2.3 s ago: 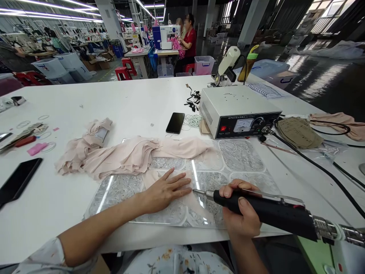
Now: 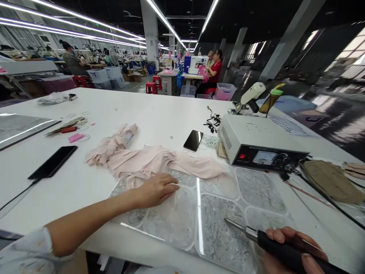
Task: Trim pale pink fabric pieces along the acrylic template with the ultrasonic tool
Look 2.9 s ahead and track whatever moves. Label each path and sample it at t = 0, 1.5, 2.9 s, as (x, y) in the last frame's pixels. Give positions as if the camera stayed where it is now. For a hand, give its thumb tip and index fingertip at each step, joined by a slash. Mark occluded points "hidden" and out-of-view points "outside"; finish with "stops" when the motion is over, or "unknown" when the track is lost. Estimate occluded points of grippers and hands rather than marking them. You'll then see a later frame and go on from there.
sheer pale pink fabric piece: (171, 202) (196, 207) (196, 212)
left hand: (174, 191)/(180, 191) (184, 211)/(181, 214) (216, 218)/(229, 223)

